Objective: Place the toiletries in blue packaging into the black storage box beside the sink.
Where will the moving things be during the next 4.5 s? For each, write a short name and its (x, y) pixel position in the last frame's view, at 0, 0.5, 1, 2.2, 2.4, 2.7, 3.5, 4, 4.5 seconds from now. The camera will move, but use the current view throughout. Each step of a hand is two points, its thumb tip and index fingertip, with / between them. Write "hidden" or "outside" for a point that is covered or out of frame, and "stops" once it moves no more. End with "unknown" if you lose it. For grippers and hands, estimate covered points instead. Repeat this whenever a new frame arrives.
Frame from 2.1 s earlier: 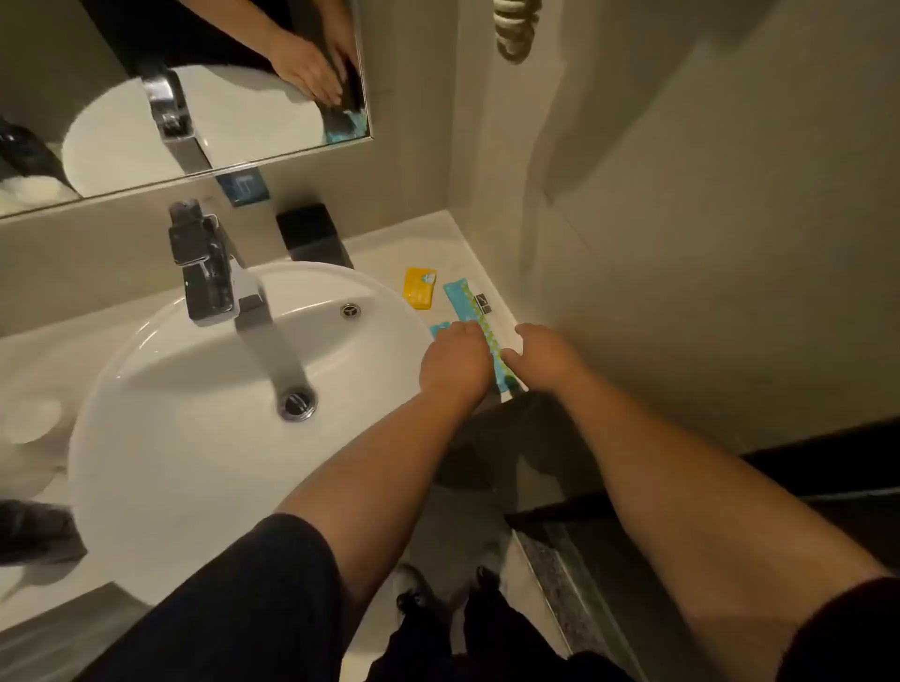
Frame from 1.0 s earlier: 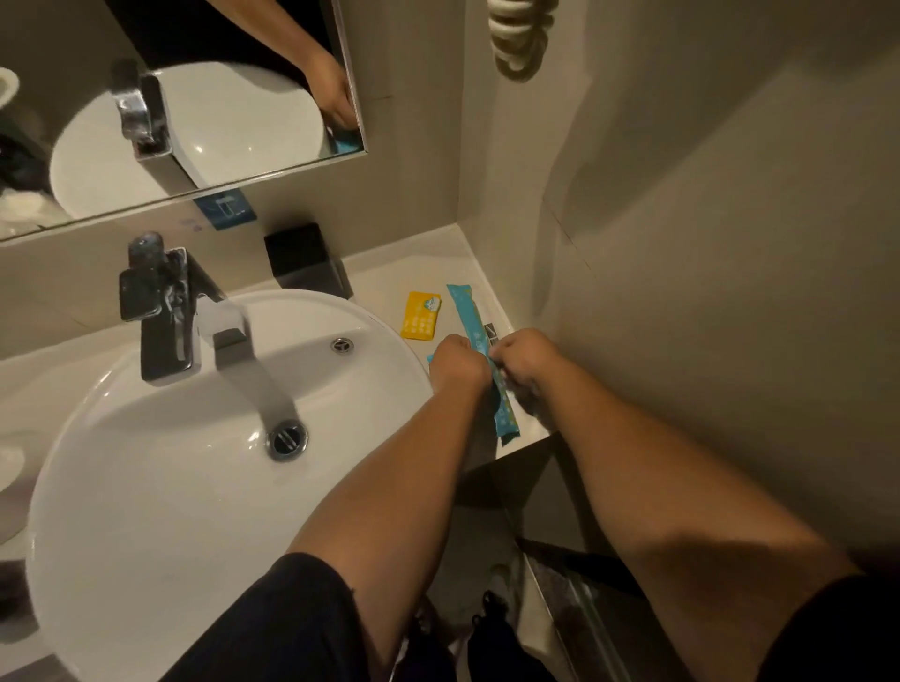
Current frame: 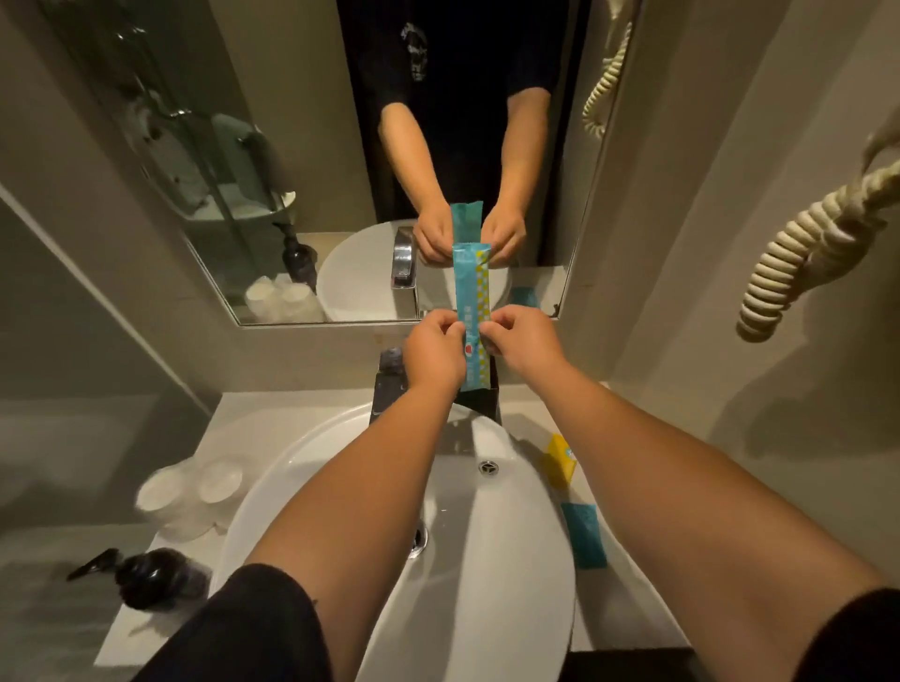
long blue toiletry packet: (474, 316) (473, 345) (471, 357) (471, 340) stops
left hand: (457, 323)/(464, 321) (458, 354)/(465, 353) (456, 365)/(460, 368) (476, 374)/(466, 370) (511, 414)/(499, 401) (576, 495)/(567, 457) (626, 506)/(616, 512) (610, 506)/(601, 508) (608, 485)/(616, 489)
right hand: (480, 326)/(482, 338) (479, 357)/(481, 363) (482, 367)/(482, 377) (518, 368)/(519, 361) (552, 406)/(556, 392) (617, 498)/(621, 480) (647, 526)/(641, 523) (630, 514)/(629, 520) (626, 505)/(625, 512)

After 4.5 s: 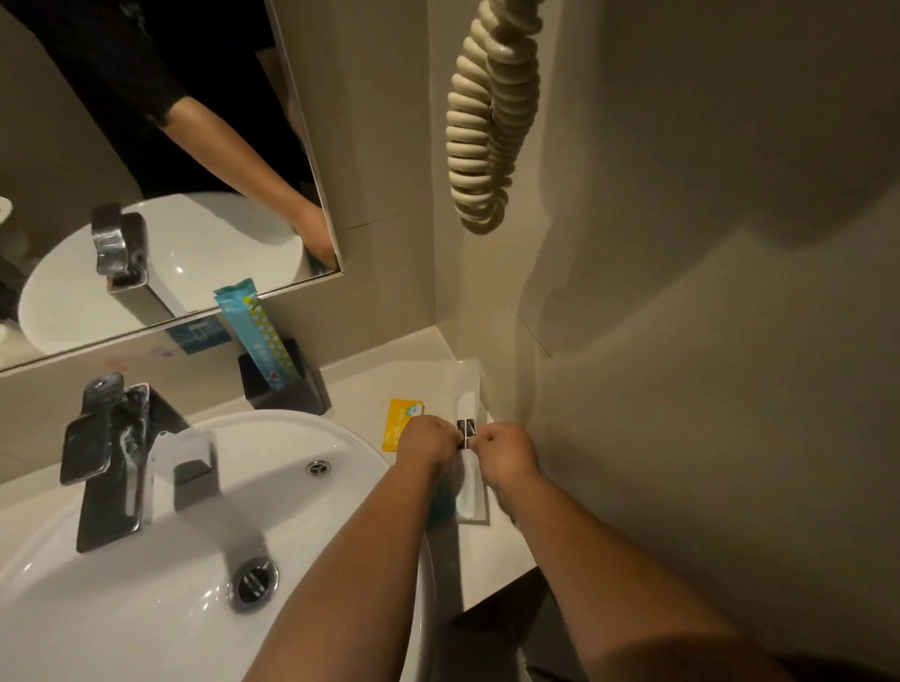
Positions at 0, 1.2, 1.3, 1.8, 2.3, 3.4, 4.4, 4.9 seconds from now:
long white toiletry packet: (470, 442) (228, 297) (237, 298) (257, 339) (269, 353) (265, 342) stops
small blue sachet: (443, 499) (443, 499) (443, 499) (443, 499) (443, 499) (443, 499) (403, 417) (406, 417)
small yellow sachet: (401, 422) (401, 422) (401, 422) (401, 422) (401, 422) (401, 422) (401, 422) (395, 441)
left hand: (451, 432)/(458, 434) (216, 315)/(219, 316) (225, 317)/(228, 318) (247, 354)/(253, 354) (257, 366)/(267, 374) (313, 462)/(301, 414) (308, 457)/(297, 423) (311, 460)/(297, 424)
right hand: (474, 444)/(471, 454) (247, 312)/(251, 325) (253, 315)/(257, 324) (274, 351)/(274, 362) (287, 361)/(291, 373) (440, 453)/(451, 444) (402, 409)/(414, 411) (403, 410)/(411, 405)

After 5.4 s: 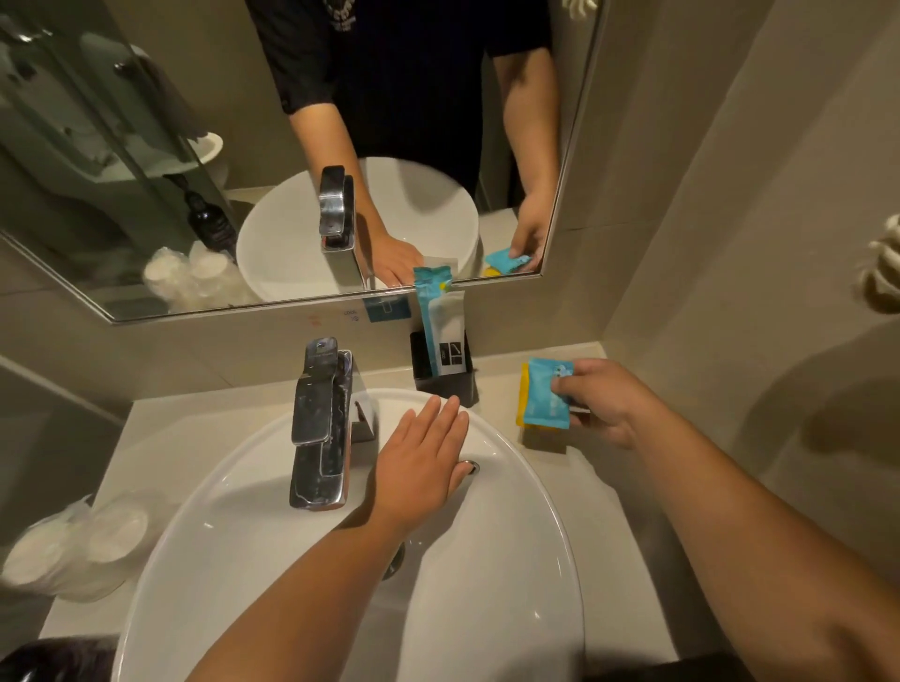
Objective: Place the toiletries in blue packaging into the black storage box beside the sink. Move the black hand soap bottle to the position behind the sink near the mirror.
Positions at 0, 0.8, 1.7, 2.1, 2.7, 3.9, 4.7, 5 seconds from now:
small blue sachet: (548, 392) (452, 347) (446, 365) stops
small yellow sachet: (525, 395) (429, 347) (426, 367) (425, 369) (425, 369) (425, 369) hidden hidden
left hand: (466, 463)/(455, 417) (465, 456)/(453, 413) (465, 458)/(452, 417) (467, 459)/(456, 412) (455, 501)/(439, 444) outside outside outside/(12, 663)
right hand: (550, 386)/(544, 375) (455, 341)/(450, 326) (460, 360)/(459, 344) (491, 357)/(486, 345) (500, 509)/(516, 445) outside outside/(66, 665) outside/(64, 643)

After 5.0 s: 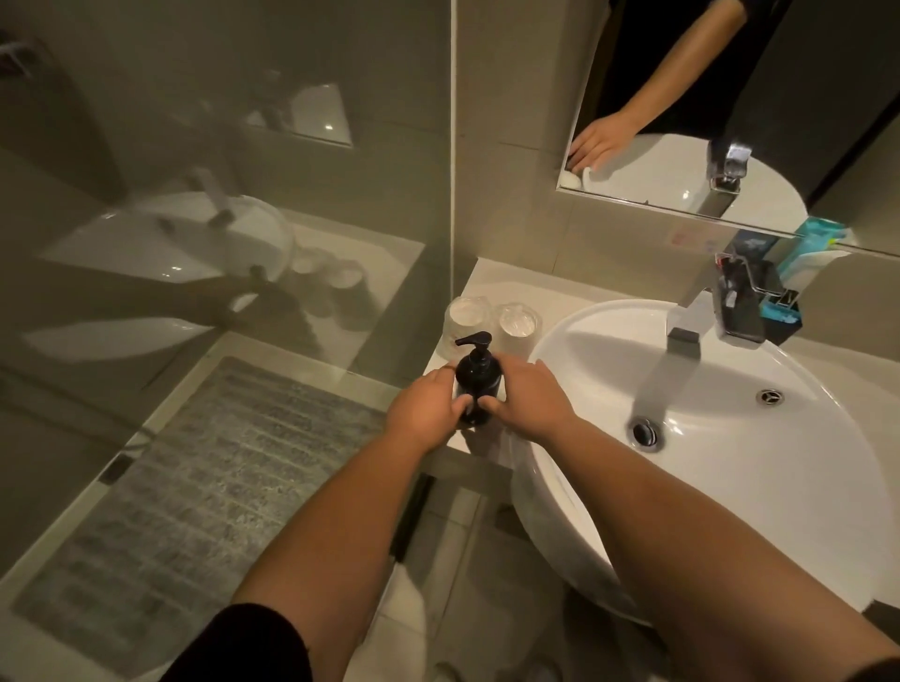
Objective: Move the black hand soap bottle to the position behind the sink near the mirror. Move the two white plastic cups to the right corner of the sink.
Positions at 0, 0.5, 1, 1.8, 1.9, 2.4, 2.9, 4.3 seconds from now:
black hand soap pump bottle: (478, 382) (496, 320) (562, 239) (582, 262) (581, 264) stops
left hand: (467, 394)/(456, 363) (483, 333)/(478, 296) (549, 245)/(552, 217) (570, 265)/(570, 244) (568, 267)/(568, 246) (570, 268)/(566, 246) (553, 256)/(542, 228) (514, 328)/(499, 322)
right hand: (478, 399)/(487, 367) (495, 342)/(511, 292) (564, 253)/(575, 214) (577, 273)/(588, 253) (575, 275)/(588, 255) (576, 276)/(593, 251) (598, 272)/(624, 241) (524, 332)/(519, 307)

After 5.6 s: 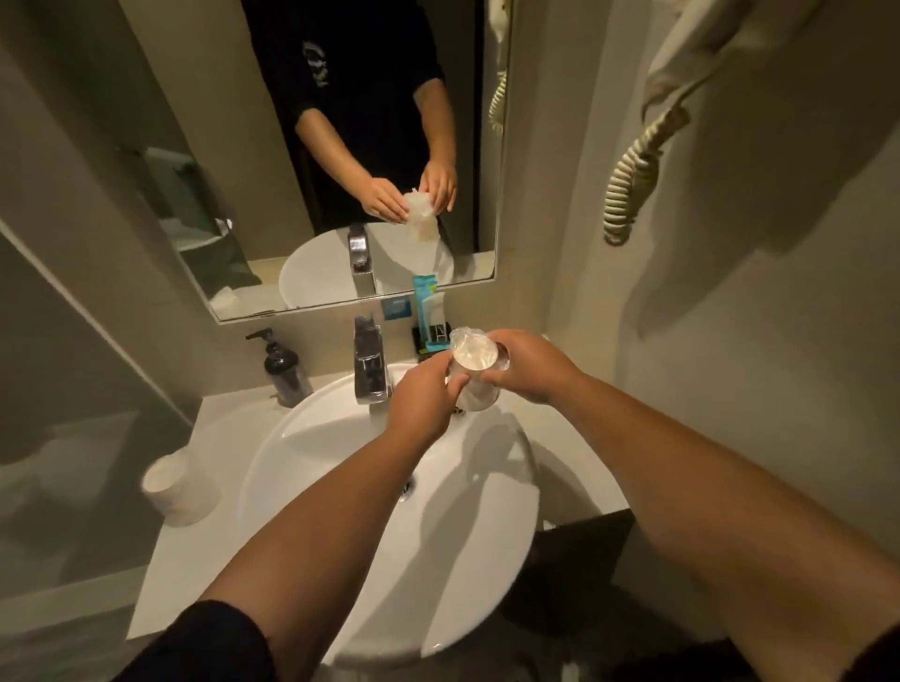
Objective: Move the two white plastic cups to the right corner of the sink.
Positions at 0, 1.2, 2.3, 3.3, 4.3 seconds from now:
white plastic cup: (475, 366) (492, 341) stops
white plastic cup: (176, 485) (176, 485) (176, 485) (176, 485) (149, 404)
left hand: (469, 366)/(463, 354) (487, 345)/(485, 340) (420, 310)/(400, 306) (129, 476)/(102, 481) (147, 421)/(136, 401)
right hand: (476, 377)/(478, 351) (491, 344)/(496, 325) (433, 311)/(432, 292) (177, 461)/(176, 424) (160, 419)/(168, 387)

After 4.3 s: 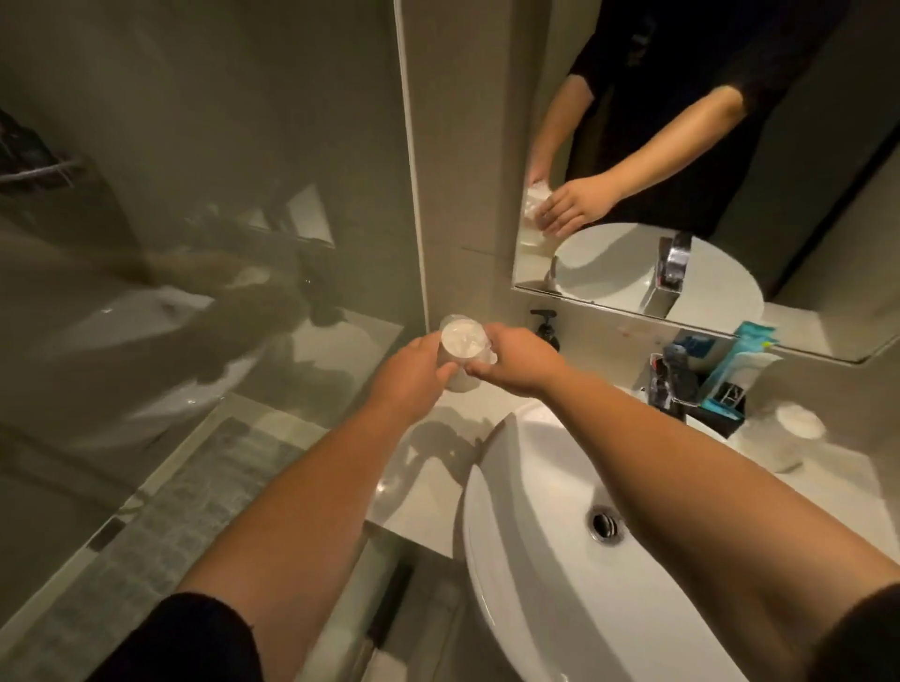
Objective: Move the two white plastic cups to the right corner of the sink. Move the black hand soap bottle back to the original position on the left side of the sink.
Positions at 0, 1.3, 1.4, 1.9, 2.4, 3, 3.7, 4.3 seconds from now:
white plastic cup: (463, 349) (744, 427) (791, 442) outside (867, 462) (876, 469) stops
left hand: (452, 361)/(447, 337) (736, 442)/(744, 407) (787, 461)/(796, 425) outside (858, 466)/(864, 456) (870, 467)/(888, 469) (876, 505)/(855, 470) (764, 599)/(730, 559)
right hand: (465, 366)/(474, 336) (746, 454)/(766, 406) (793, 473)/(819, 424) outside (863, 469)/(889, 457) (871, 487)/outside outside (828, 627)/(847, 574)

